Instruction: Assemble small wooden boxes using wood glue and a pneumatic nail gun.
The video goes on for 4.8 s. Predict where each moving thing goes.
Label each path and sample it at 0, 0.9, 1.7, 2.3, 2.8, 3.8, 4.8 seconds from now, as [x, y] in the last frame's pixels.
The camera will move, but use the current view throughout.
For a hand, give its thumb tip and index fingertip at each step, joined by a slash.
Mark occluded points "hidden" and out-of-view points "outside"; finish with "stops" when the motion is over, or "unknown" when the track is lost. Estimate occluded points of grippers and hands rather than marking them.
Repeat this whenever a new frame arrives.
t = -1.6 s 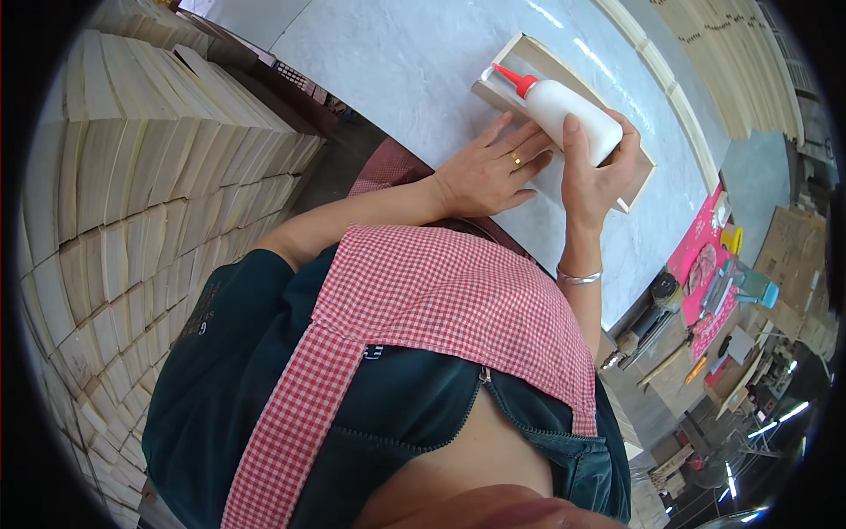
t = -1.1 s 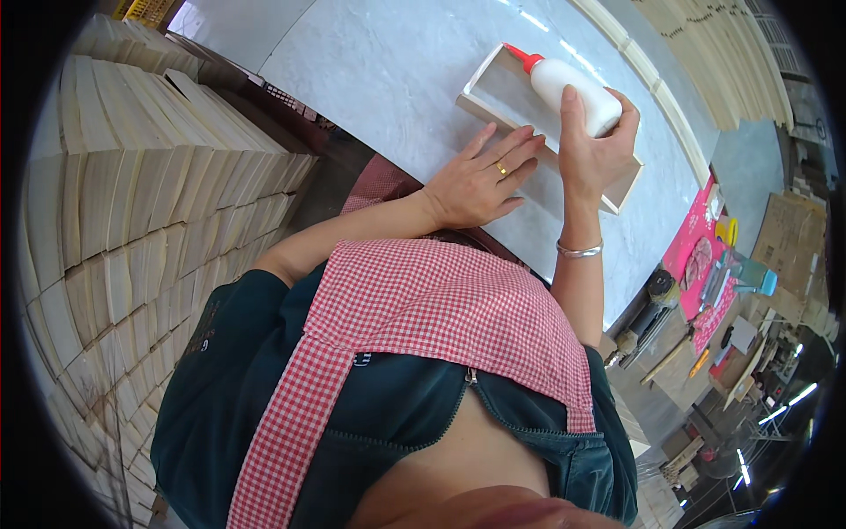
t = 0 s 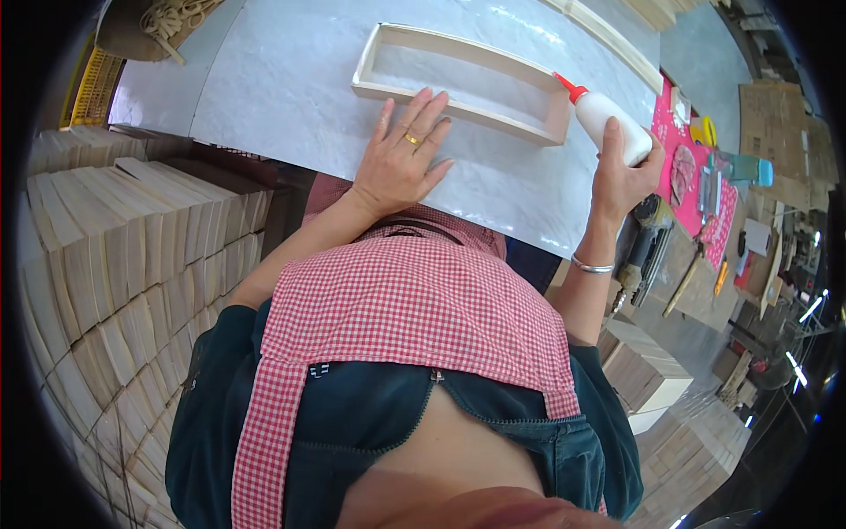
white glue bottle with red nozzle: [609, 126] [614, 193] [451, 97] [556, 147] [612, 188] [678, 148] [678, 148]
left hand: [446, 162]/[447, 124] [445, 157]/[446, 123] [451, 164]/[450, 138] [449, 160]/[449, 135] [442, 162]/[446, 135] [411, 153]/[422, 129] [436, 163]/[448, 134]
right hand: [612, 122]/[638, 130] [623, 191]/[645, 194] [456, 93]/[489, 80] [564, 141]/[590, 135] [623, 182]/[638, 183] [697, 175]/[698, 191] [666, 410]/[667, 423]

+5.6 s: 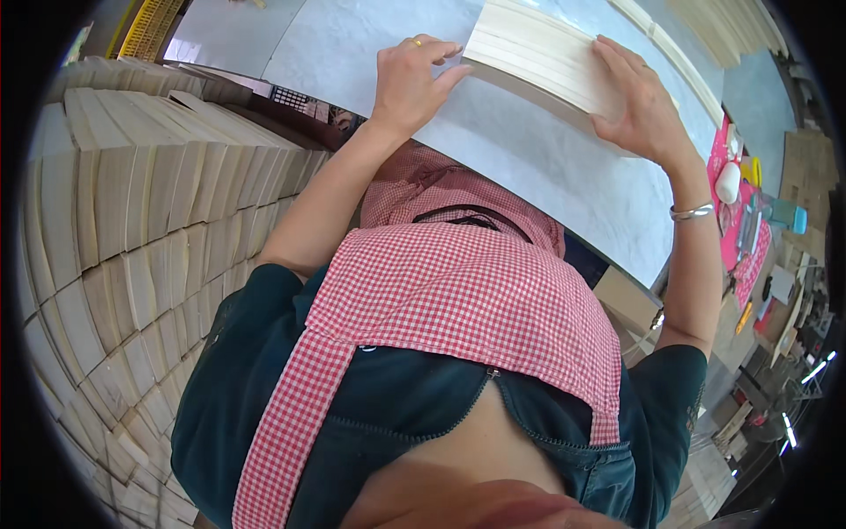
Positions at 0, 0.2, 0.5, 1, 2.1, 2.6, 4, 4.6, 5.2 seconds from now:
rectangular wooden box frame: [535, 95] [535, 95] [535, 95] [542, 106] [554, 107] [555, 114] [574, 133] [562, 124] [561, 105]
thin wooden panel: [549, 56] [540, 59] [540, 60] [565, 77] [565, 79] [556, 85] [586, 103] [589, 100] [583, 85]
pneumatic nail gun: [696, 269] [696, 269] [696, 269] [696, 269] [696, 249] [698, 218] [680, 185] [667, 176] [600, 145]
left hand: [463, 68]/[457, 51] [465, 62]/[459, 51] [460, 62]/[456, 53] [450, 62]/[443, 53] [584, 128]/[592, 93] [589, 135]/[594, 101] [545, 120]/[549, 82] [506, 121]/[525, 73] [511, 128]/[527, 75]
right hand: [601, 110]/[593, 43] [600, 104]/[591, 46] [577, 106]/[575, 54] [645, 163]/[648, 157] [682, 262]/[697, 268] [679, 228]/[682, 239] [660, 205]/[665, 211] [646, 202]/[658, 204] [581, 186]/[597, 175]

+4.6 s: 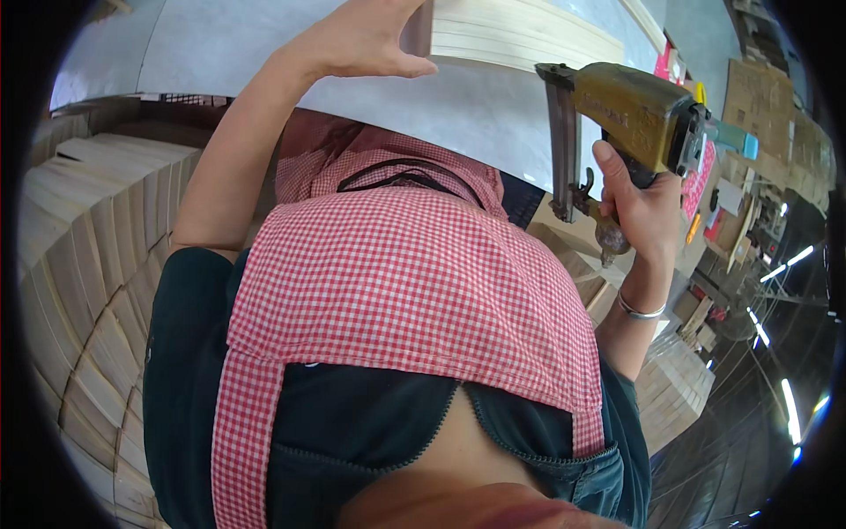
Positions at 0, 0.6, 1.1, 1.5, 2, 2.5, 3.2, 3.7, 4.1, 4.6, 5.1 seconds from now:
rectangular wooden box frame: [482, 60] [477, 39] [460, 10] outside [470, 38] [471, 42] [470, 47] [470, 43] [446, 45] [447, 48] [468, 62]
thin wooden panel: [516, 33] [508, 17] [462, 1] outside [493, 36] [494, 39] [494, 46] [488, 41] [434, 23] [443, 26] [470, 34]
pneumatic nail gun: [624, 126] [551, 99] [583, 120] [603, 187] [569, 149] [571, 137] [602, 131] [618, 153] [645, 151] [636, 135] [637, 137]
left hand: [416, 67]/[435, 9] [424, 75]/[438, 11] [410, 96]/[375, 10] outside outside outside outside outside [499, 79]/[489, 20] [509, 80]/[490, 23] [396, 80]/[388, 7]
right hand: [595, 147]/[605, 145] [518, 139]/[535, 121] [548, 150]/[569, 124] [578, 208]/[597, 189] [538, 185]/[557, 166] [545, 172]/[564, 151] [572, 155]/[587, 152] [590, 173]/[600, 172] [618, 164]/[622, 171] [611, 147]/[614, 157] [613, 151]/[618, 157]

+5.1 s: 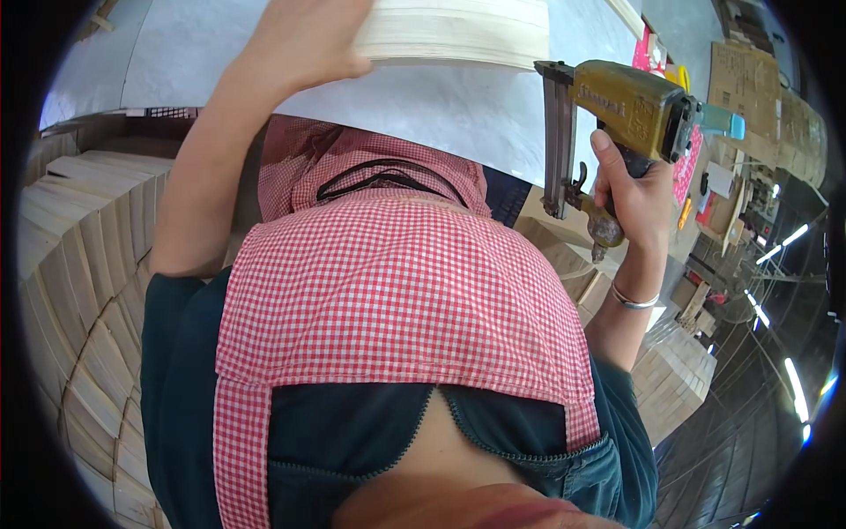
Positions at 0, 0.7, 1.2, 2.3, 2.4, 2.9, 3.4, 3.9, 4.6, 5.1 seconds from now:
rectangular wooden box frame: [443, 57] [459, 45] [436, 29] [397, 27] [400, 28] [410, 31] outside outside [565, 21] [690, 30]
thin wooden panel: [443, 29] [473, 28] [454, 18] outside outside outside outside [402, 11] [540, 26] hidden
pneumatic nail gun: [617, 119] [587, 106] [525, 97] [430, 51] [422, 42] [439, 27] [650, 148] [629, 149] [634, 158] [634, 158]
left hand: [371, 79]/[361, 7] [430, 69]/[415, 23] [376, 93]/outside [388, 76]/outside unknown
right hand: [594, 135]/[600, 142] [564, 126]/[572, 134] [516, 127]/[535, 133] [447, 95]/[475, 78] [444, 88]/[468, 75] [457, 69]/[484, 57] [631, 165]/[649, 154] [625, 137]/[638, 138] [553, 91]/[539, 99] [682, 37]/[678, 40]

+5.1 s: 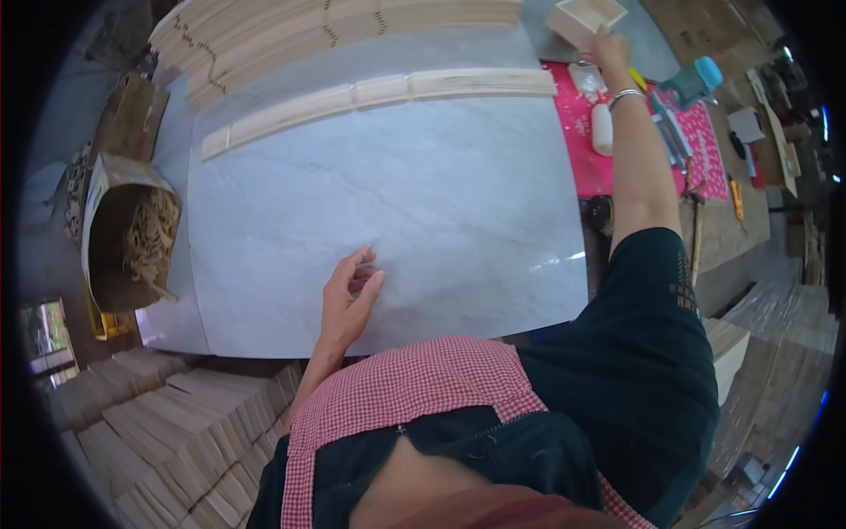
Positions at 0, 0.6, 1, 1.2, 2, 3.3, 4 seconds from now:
grooved folding wooden strip: [370, 94] [337, 117] [356, 144] [375, 156] [362, 233] [360, 228] [364, 241]
left hand: [381, 279]/[375, 251] [242, 192]/[225, 155] [211, 191]/[217, 165] [236, 237]/[245, 212] [297, 260]/[287, 230] [315, 302]/[276, 247] [309, 306]/[275, 248]
right hand: [589, 37]/[592, 42] [517, 90]/[513, 88] [562, 168]/[558, 156] [527, 191]/[516, 162] [387, 272]/[381, 262] [439, 156]/[452, 152] [456, 214]/[445, 188]

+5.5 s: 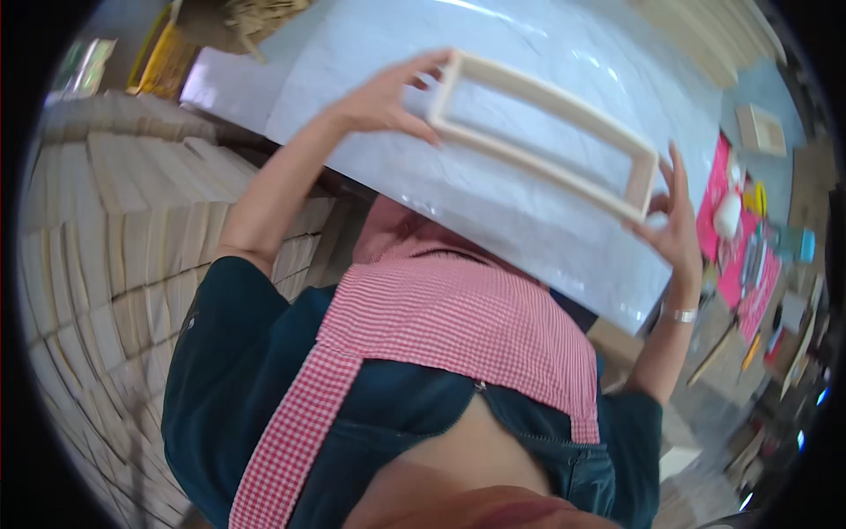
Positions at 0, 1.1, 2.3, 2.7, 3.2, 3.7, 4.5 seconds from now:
grooved folding wooden strip: [545, 132] [558, 151] [561, 151] [561, 151] [561, 151] [558, 150] [553, 149]
tan rubber band: hidden hidden [554, 195] [570, 126] [545, 175] [543, 169] [540, 177]
left hand: [442, 139]/[454, 64] [290, 70]/[291, 60] [464, 177]/[451, 141] [439, 139]/[453, 81] [451, 139]/[446, 127] [452, 107]/[474, 94] [472, 98]/[467, 102]
right hand: [622, 219]/[658, 151] [602, 221]/[636, 159] [553, 298]/[588, 285] [625, 238]/[659, 213] [617, 231]/[633, 249] [629, 215]/[631, 216] [649, 168]/[641, 178]

